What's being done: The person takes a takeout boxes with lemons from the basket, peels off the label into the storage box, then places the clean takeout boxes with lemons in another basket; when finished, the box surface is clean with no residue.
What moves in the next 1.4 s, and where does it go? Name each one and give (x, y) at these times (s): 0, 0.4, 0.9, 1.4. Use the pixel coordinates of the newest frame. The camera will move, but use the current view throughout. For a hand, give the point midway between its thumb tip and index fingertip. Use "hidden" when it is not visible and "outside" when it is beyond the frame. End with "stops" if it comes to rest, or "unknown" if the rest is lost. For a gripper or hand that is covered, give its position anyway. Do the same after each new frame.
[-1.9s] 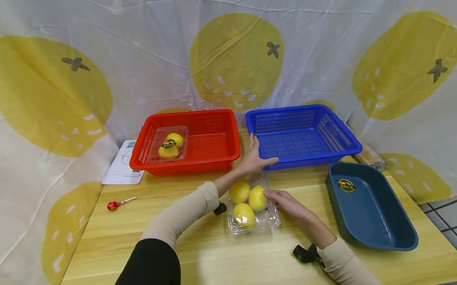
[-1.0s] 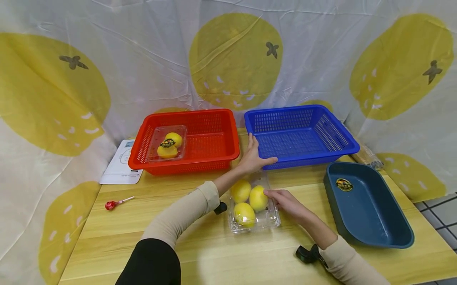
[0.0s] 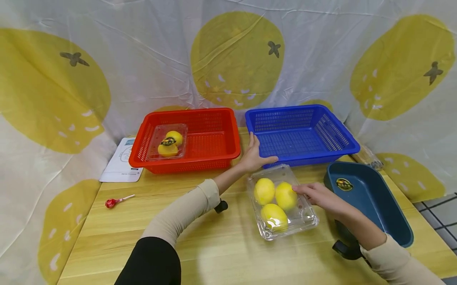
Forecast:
clear plastic box with three lemons: (281, 202) (300, 174) (312, 136) (317, 125)
right hand: (290, 194) (310, 166) (324, 130) (333, 115)

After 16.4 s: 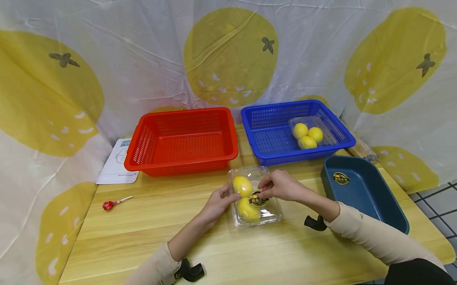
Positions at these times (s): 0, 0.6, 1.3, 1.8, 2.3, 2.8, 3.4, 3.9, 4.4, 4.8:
black and yellow oval label: (258, 199) (258, 199) (258, 199) (259, 199) (259, 198) (259, 198) (259, 198) (263, 194) (265, 192) (288, 183)
right hand: (255, 195) (255, 197) (257, 195) (257, 194) (258, 194) (258, 194) (260, 194) (261, 191) (264, 188) (288, 180)

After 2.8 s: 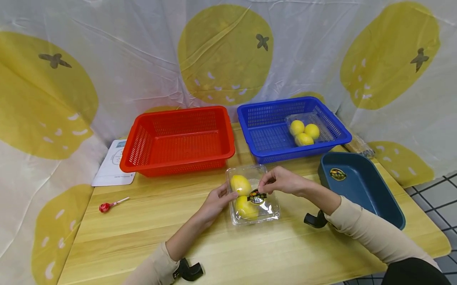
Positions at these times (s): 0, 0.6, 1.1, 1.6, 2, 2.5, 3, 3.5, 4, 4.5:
black and yellow oval label: (256, 196) (257, 196) (261, 192) (262, 190) (285, 181) (327, 178) (341, 187) (345, 191) stops
right hand: (256, 193) (257, 192) (258, 189) (261, 186) (285, 178) (324, 174) (340, 183) (342, 190) stops

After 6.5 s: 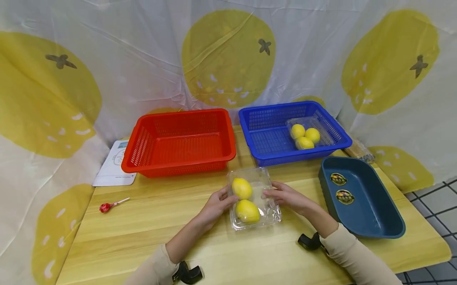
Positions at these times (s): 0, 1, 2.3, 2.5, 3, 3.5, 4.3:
clear plastic box with two lemons: (253, 199) (256, 199) (256, 200) (256, 200) (256, 201) (272, 206) (289, 135)
left hand: (232, 191) (232, 176) (254, 143) stops
right hand: (262, 188) (260, 192) (261, 191) (260, 191) (262, 192) (281, 188) (296, 123)

